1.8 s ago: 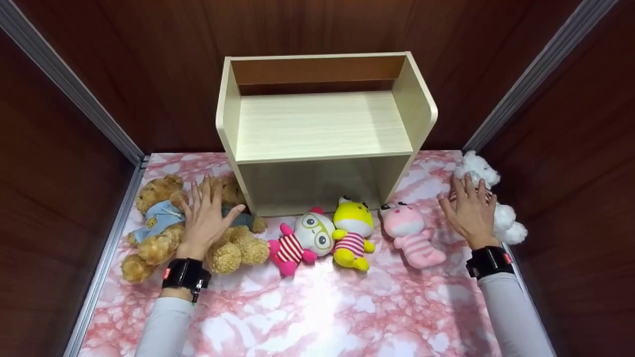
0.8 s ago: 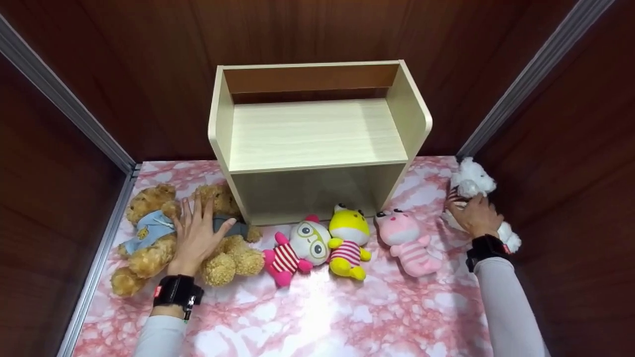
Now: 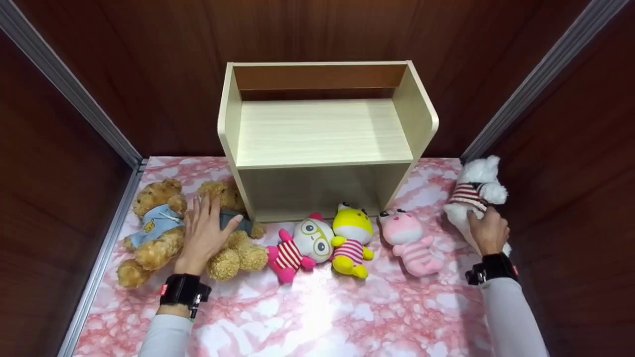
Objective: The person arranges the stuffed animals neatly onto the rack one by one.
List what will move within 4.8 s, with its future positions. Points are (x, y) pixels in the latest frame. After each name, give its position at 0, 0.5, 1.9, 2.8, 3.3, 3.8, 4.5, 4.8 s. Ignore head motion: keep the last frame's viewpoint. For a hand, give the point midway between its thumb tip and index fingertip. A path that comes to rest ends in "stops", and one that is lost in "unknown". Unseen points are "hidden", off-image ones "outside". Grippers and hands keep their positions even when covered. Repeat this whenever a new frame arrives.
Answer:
white teddy bear in striped sweater: (474, 198) (470, 175) (408, 184) (354, 188) (348, 190) (327, 196) (321, 224) (324, 233)
left hand: (234, 201) (235, 193) (327, 198) (336, 203) (319, 194) (301, 187) (301, 193) (310, 200)
right hand: (481, 210) (475, 200) (419, 209) (367, 216) (360, 219) (369, 225) (358, 221) (349, 225)

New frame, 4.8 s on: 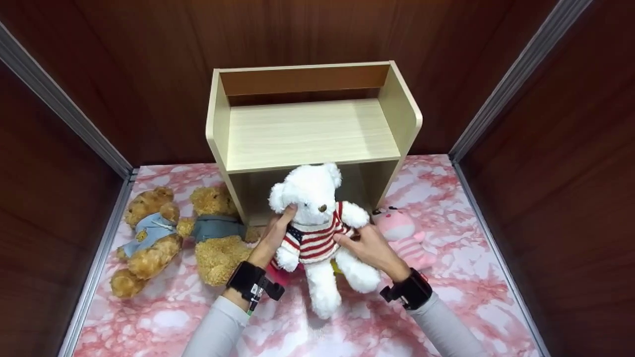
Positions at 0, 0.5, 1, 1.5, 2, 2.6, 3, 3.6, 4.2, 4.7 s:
white teddy bear in striped sweater: (316, 232) (318, 236) (335, 220) (345, 199) (343, 191) (339, 186) stops
left hand: (301, 200) (305, 201) (304, 196) (313, 223) (315, 230) stops
right hand: (341, 223) (335, 240) (348, 221) (356, 194) (356, 174) (360, 163) (359, 161) (353, 175) (362, 202) (368, 198)

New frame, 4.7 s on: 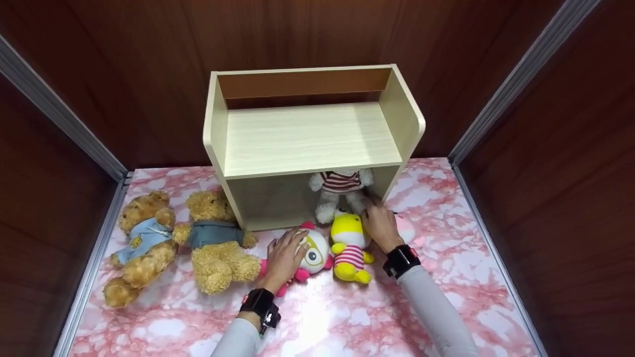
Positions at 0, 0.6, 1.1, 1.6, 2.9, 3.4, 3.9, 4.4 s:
tan teddy bear in dark teal sweater: (216, 238) (216, 238) (216, 238) (216, 238) (216, 240) (209, 241) (197, 233) (203, 228)
left hand: (312, 236) (308, 233) (284, 222) (244, 216) (207, 228) (198, 231) (181, 232) (190, 232)
right hand: (368, 202) (375, 207) (378, 207) (382, 208) (384, 212) stops

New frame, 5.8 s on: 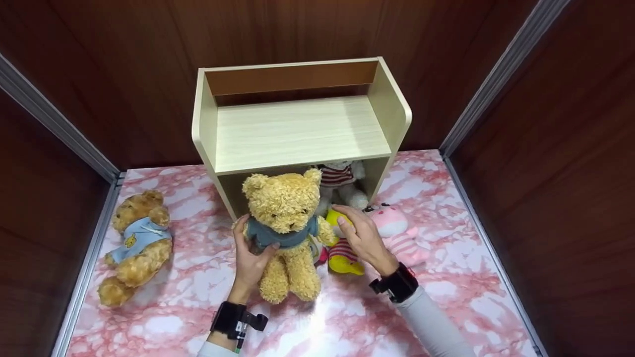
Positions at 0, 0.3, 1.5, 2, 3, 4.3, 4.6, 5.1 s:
tan teddy bear in dark teal sweater: (284, 232) (294, 238) (290, 206) (296, 196) (295, 189) stops
left hand: (268, 226) (277, 227) (275, 192) (278, 185) (288, 194) (304, 191) (301, 196) (296, 205)
right hand: (341, 210) (325, 222) (303, 206) (313, 184) (311, 176) (307, 199) (305, 201) (320, 206)

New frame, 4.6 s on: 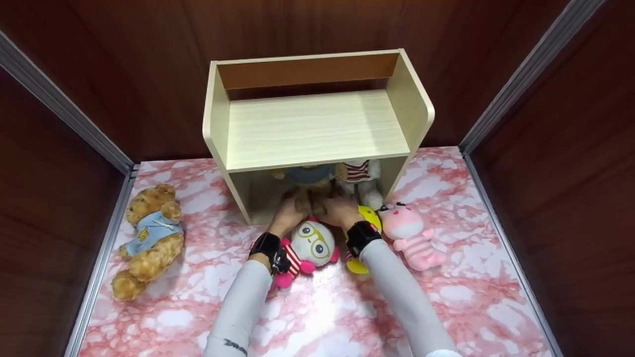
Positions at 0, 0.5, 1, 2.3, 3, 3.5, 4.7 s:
brown teddy bear in light blue shirt: (153, 236) (153, 236) (153, 236) (153, 236) (156, 233) (161, 235) (189, 232)
left hand: (314, 194) (309, 203) (277, 209) (137, 208) (148, 230) (153, 235) (182, 226)
right hand: (317, 199) (332, 205) (353, 202) (386, 205) (385, 207) stops

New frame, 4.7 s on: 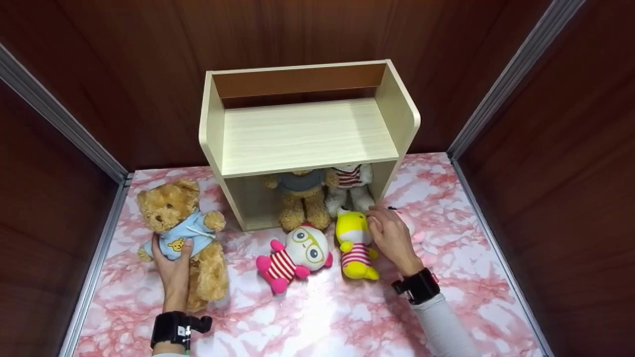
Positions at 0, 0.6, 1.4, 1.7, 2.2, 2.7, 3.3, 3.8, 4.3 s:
tan teddy bear in dark teal sweater: (303, 193) (303, 193) (303, 193) (303, 193) hidden hidden (312, 182) stops
brown teddy bear in light blue shirt: (185, 238) (209, 245) (288, 242) (293, 239) (297, 230) (286, 224) (275, 224) (273, 224) (274, 213)
left hand: (177, 233) (203, 238) (282, 232) (288, 228) (278, 232) (285, 221) (272, 221) (272, 219) (272, 209)
right hand: (372, 212) (363, 212) (323, 231) (318, 231) (321, 218) (312, 207) stops

